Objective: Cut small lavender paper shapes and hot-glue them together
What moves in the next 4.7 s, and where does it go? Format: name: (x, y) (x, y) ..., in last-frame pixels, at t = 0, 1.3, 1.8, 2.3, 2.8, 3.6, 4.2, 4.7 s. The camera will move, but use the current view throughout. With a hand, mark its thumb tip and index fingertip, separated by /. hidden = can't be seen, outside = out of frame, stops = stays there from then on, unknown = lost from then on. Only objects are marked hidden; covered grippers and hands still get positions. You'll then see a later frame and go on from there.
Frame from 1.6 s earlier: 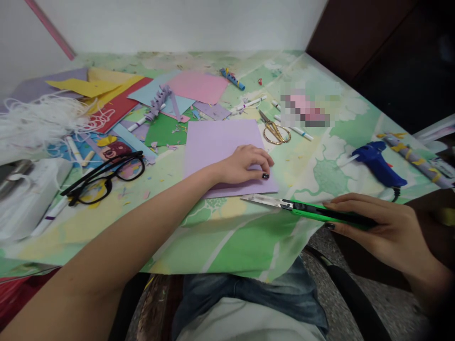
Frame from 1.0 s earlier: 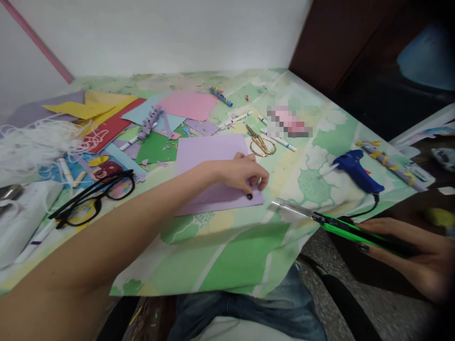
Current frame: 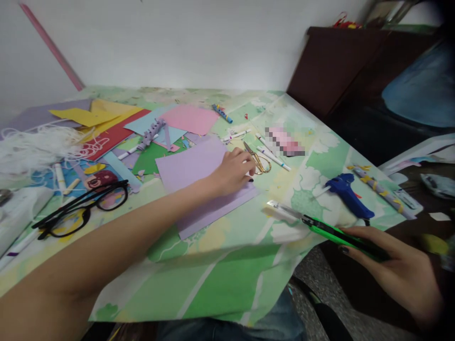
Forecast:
green utility knife: (327, 231) (277, 208) (276, 209) (276, 209) (276, 208) (274, 209) (274, 211) (272, 212)
lavender paper sheet: (203, 178) (197, 184) stops
left hand: (248, 177)/(252, 178) (238, 198)/(238, 199) (226, 213)/(237, 192) (217, 223)/(239, 196) (225, 212)/(244, 188) (243, 199)/(249, 184) (244, 198)/(251, 188) (243, 198)/(251, 189)
right hand: (345, 249)/(345, 232) (294, 208)/(286, 200) (294, 209)/(285, 201) (293, 209)/(285, 202) (293, 209)/(287, 201) (293, 211)/(285, 201) (294, 211)/(285, 202) (291, 213)/(283, 205)

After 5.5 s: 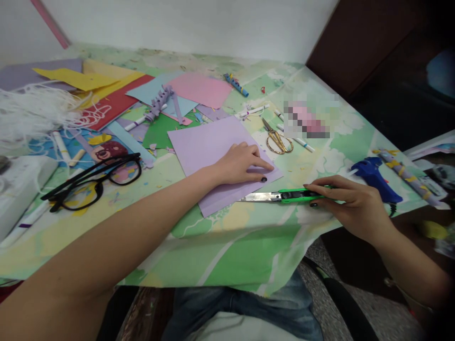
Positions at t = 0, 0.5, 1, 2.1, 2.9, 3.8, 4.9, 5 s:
green utility knife: (291, 196) (289, 197) (298, 197) (286, 200) (285, 199) (282, 201) (278, 204) (277, 205)
left hand: (265, 178)/(272, 170) (265, 178)/(272, 171) (262, 174)/(269, 171) (245, 190)/(257, 193) (228, 193)/(244, 195) stops
right hand: (315, 196)/(303, 189) (313, 197)/(302, 189) (321, 200)/(312, 190) (309, 204)/(300, 192) (309, 201)/(298, 192) (306, 202)/(296, 193) (302, 206)/(293, 195) (301, 206)/(292, 195)

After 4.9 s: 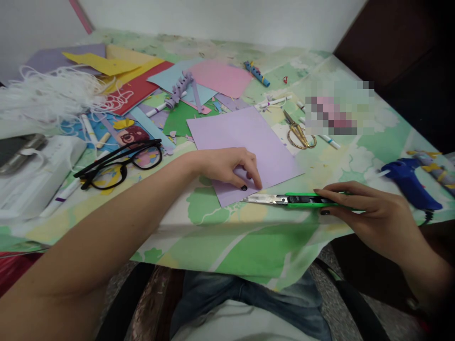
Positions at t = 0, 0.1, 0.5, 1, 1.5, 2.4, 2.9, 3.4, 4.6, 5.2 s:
green utility knife: (299, 201) (297, 201) (295, 202) (293, 203) (291, 203) (286, 208) (321, 212) hidden (288, 212) (289, 215)
left hand: (246, 186)/(261, 190) (247, 186)/(262, 190) (247, 185)/(261, 191) (247, 185)/(261, 191) (247, 186)/(260, 191) (245, 186)/(261, 191) (246, 193)/(262, 178) (228, 201)/(227, 204) (229, 199)/(237, 195) (225, 195)/(239, 194)
right hand: (326, 204)/(316, 193) (325, 204)/(315, 193) (322, 205)/(313, 193) (319, 207)/(311, 195) (319, 208)/(309, 195) (316, 210)/(303, 200) (346, 219)/(334, 205) unknown

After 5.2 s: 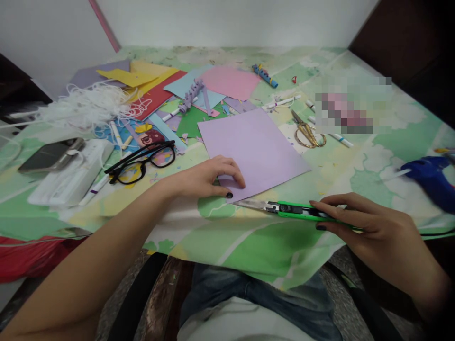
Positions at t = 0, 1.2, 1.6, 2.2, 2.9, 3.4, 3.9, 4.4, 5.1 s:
green utility knife: (293, 211) (350, 208) (376, 172) (401, 115) (388, 135) stops
lavender paper sheet: (250, 152) (251, 150) (248, 151) (251, 145) (245, 166) (255, 126) (249, 77) (237, 88) (237, 88)
narrow lavender paper strip: hidden hidden (300, 167) (308, 166) (214, 133) (207, 145) (248, 97) (266, 117) (257, 148)
left hand: (232, 191)/(244, 190) (242, 186)/(247, 187) (253, 197)/(255, 196) (249, 188)/(248, 194) (209, 146)/(205, 153) (203, 158)/(207, 158) (235, 123)/(246, 122) (265, 104)/(269, 104) (252, 114)/(248, 106)
right hand: (323, 219)/(311, 206) (380, 232)/(376, 210) (398, 196)/(397, 178) (405, 127)/(407, 125) (264, 153)/(275, 132) (287, 93)/(288, 95) (279, 76)/(275, 82) (285, 91)/(271, 108) (269, 145)/(264, 143)

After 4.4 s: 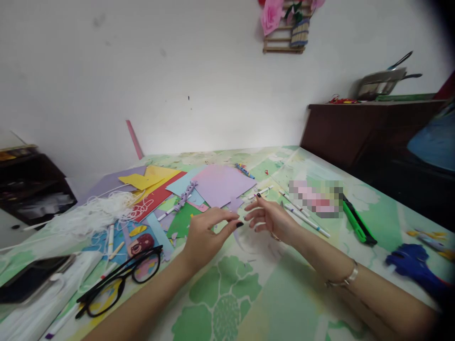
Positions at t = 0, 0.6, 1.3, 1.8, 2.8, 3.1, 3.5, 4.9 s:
narrow lavender paper strip: (237, 232) (237, 255) (230, 225) (233, 226) (236, 226) (235, 224) stops
left hand: (235, 221)/(238, 220) (229, 222)/(226, 212) (222, 217)/(221, 204) (238, 236)/(236, 235) (240, 239)/(235, 230) (240, 239)/(235, 229) (240, 239)/(235, 229) (242, 237)/(237, 232)
right hand: (254, 198)/(247, 209) (248, 248)/(243, 247) (242, 249)/(234, 250) (238, 245)/(243, 245) (240, 249)/(246, 244) (239, 246)/(246, 243) (240, 246)/(245, 242) (241, 239)/(243, 240)

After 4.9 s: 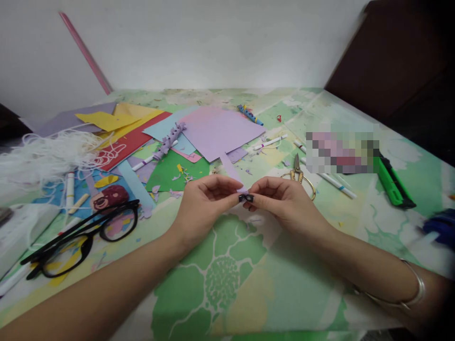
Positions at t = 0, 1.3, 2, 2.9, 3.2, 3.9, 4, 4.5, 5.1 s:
gold-handled scissors: (297, 176) (297, 176) (297, 176) (294, 181) (294, 180) (306, 186) (295, 204) (291, 209) (284, 212)
left hand: (248, 194)/(242, 188) (245, 196)/(240, 187) (251, 199)/(243, 182) (245, 198)/(239, 173) (246, 197)/(236, 169) (238, 194)/(236, 167) (238, 196)/(236, 167) (234, 195)/(234, 166) (239, 205)/(244, 178)
right hand: (246, 197)/(250, 199) (246, 200)/(250, 196) (247, 195)/(250, 197) (287, 178)/(298, 182) (299, 186)/(302, 180) (290, 192)/(290, 194) (281, 221)/(291, 215) (281, 232)/(292, 226) (271, 233)/(279, 229)

